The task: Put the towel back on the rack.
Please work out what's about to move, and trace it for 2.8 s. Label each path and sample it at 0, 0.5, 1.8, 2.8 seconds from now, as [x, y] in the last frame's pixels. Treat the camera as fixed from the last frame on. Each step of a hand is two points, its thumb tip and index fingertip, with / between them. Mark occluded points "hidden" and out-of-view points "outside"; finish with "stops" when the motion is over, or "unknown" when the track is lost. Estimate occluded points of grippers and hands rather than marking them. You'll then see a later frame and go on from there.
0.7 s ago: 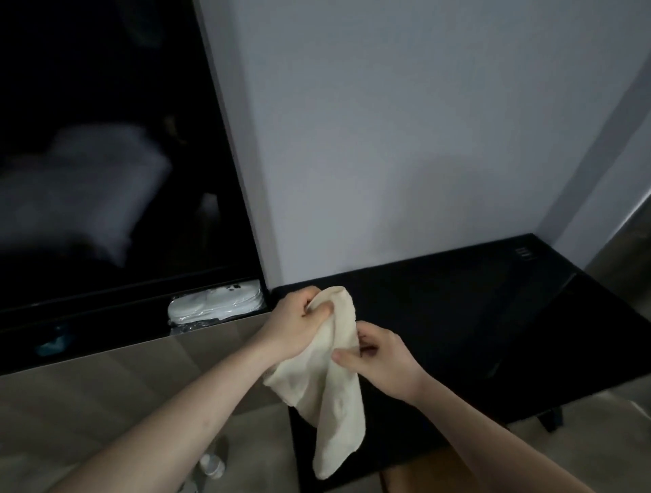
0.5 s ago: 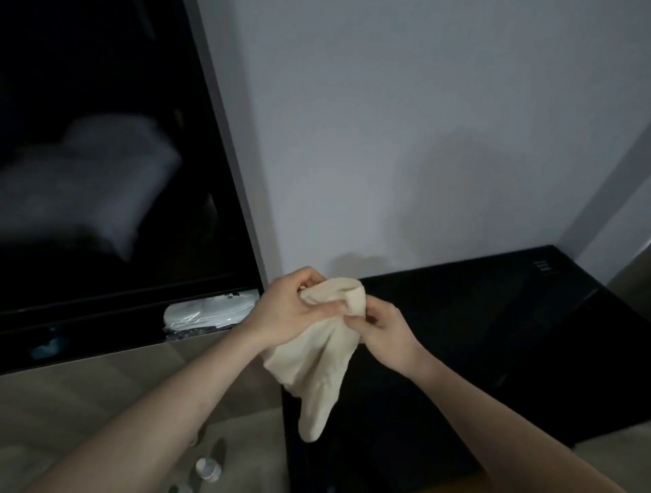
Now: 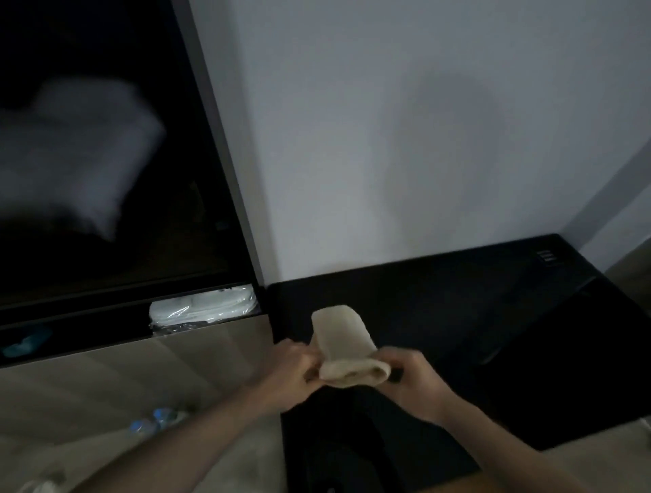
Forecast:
cream towel: [346, 351] [344, 384] [140, 398] [101, 335]
left hand: [326, 373]/[315, 373] [338, 371]/[331, 374] [116, 413]/[119, 401] [84, 342]/[82, 331]
right hand: [367, 376]/[364, 369] [368, 369]/[368, 367] [155, 397]/[168, 374] [106, 336]/[118, 322]

